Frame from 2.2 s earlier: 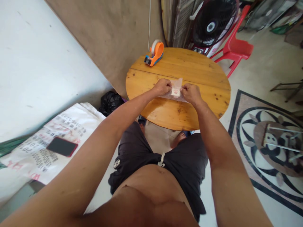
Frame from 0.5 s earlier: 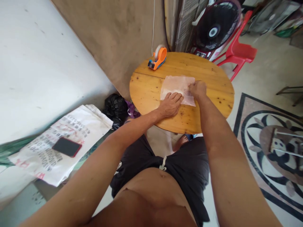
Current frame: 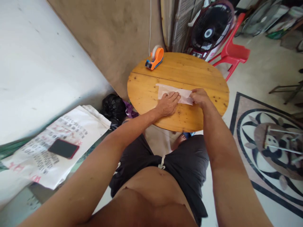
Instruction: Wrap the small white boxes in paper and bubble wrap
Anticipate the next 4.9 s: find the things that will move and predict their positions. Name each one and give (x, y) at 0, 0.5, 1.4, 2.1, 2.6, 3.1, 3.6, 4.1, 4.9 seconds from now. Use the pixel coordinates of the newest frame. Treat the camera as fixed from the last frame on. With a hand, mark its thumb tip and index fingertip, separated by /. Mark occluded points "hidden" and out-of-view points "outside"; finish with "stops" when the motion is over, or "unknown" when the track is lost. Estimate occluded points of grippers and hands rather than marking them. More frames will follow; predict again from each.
translucent bubble wrap sheet: (175, 93) (176, 93) (175, 93) (175, 93) (172, 89) (173, 87) (172, 88) stops
left hand: (176, 106)/(181, 97) (177, 95)/(180, 95) (177, 96)/(175, 98) (177, 96)/(177, 98) (176, 96)/(181, 93) (175, 97)/(180, 84) (177, 94)/(179, 84) (177, 94)/(175, 84) (167, 88)/(167, 81)

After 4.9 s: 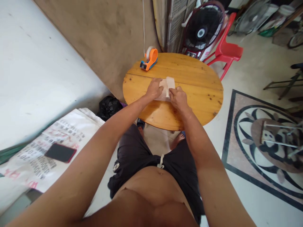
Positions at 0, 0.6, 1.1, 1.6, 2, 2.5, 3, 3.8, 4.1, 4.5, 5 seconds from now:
translucent bubble wrap sheet: (166, 88) (163, 88) (164, 88) (166, 88) (166, 86) (167, 88) (168, 84) (170, 84) stops
left hand: (162, 88)/(162, 81) (157, 103)/(152, 96) (159, 94)/(153, 92) (158, 96)/(158, 95) (164, 94)/(160, 95) (165, 94)/(161, 95) (164, 90)/(164, 94) (169, 89)/(169, 95) (168, 93)/(171, 95) (170, 93)/(174, 94) (171, 94)/(172, 96)
right hand: (170, 93)/(169, 91) (170, 93)/(169, 92) (171, 93)/(169, 92) (171, 93)/(169, 91) (171, 93)/(169, 91) (170, 93)/(169, 92) (170, 93)/(169, 94) (170, 93)/(169, 94) (171, 93)/(169, 93) (173, 94)/(172, 85) (174, 94)/(172, 87)

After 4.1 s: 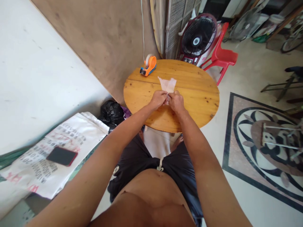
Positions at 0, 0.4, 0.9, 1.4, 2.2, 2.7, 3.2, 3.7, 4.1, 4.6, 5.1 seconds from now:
translucent bubble wrap sheet: (168, 88) (168, 88) (169, 89) (170, 89) (170, 91) (170, 92) (169, 91) (170, 90) (170, 90) (170, 94) (169, 98)
left hand: (166, 97)/(169, 98) (168, 97)/(172, 97) (169, 98)/(170, 100) (172, 102)/(173, 96) stops
right hand: (169, 96)/(167, 97) (171, 97)/(170, 89) (171, 98)/(169, 91) stops

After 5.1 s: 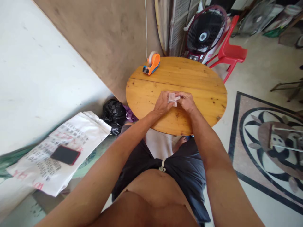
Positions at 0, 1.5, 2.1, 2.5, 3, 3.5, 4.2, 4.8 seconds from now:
left hand: (176, 102)/(172, 93) (170, 104)/(172, 100) (171, 100)/(170, 102) (172, 102)/(170, 101) (175, 104)/(171, 101) (177, 105)/(172, 100) (174, 103)/(172, 99) (174, 102)/(173, 96)
right hand: (174, 99)/(174, 98) (175, 105)/(172, 99) (176, 104)/(173, 98) (176, 104)/(173, 98) (176, 105)/(173, 98) (174, 106)/(173, 98) (173, 106)/(173, 98) (172, 101)/(172, 94)

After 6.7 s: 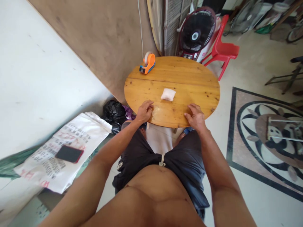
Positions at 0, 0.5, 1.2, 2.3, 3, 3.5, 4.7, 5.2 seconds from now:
translucent bubble wrap sheet: (168, 95) (168, 95) (168, 95) (168, 95) (170, 112) (171, 99) (171, 92) (171, 93)
left hand: (149, 110)/(154, 104) (151, 109)/(155, 104) (150, 108)/(154, 104) (155, 104)/(156, 97) (164, 120)/(166, 105) (169, 106)/(171, 95) (169, 95)/(170, 88) (169, 94)/(167, 85)
right hand: (185, 113)/(186, 105) (186, 112)/(187, 105) (183, 111)/(184, 106) (172, 103)/(175, 88) (169, 118)/(169, 104) (169, 104)/(170, 92) (169, 98)/(171, 86) (170, 92)/(170, 89)

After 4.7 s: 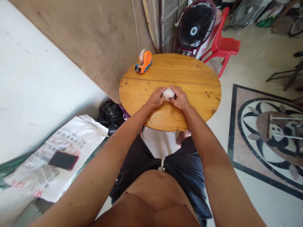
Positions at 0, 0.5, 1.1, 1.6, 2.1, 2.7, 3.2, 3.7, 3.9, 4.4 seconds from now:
translucent bubble wrap sheet: (169, 93) (168, 94) (169, 87) (167, 89) (168, 87) (166, 89) (166, 87) (165, 90) (165, 88) (169, 94)
left hand: (166, 96)/(168, 89) (166, 95)/(164, 85) (166, 93)/(164, 87) (159, 92)/(159, 85) (161, 95)/(165, 89) (162, 94)/(162, 92) (164, 97)/(165, 94) (165, 97)/(166, 88) (167, 100)/(167, 89) (168, 106)/(171, 101)
right hand: (167, 99)/(169, 86) (168, 94)/(168, 89) (172, 78)/(174, 83) (170, 80)/(171, 82) (175, 80)/(178, 78) (177, 90)/(176, 85) (181, 88)/(181, 88) (179, 87)/(178, 83) (174, 85)/(174, 87) (179, 87)/(178, 87)

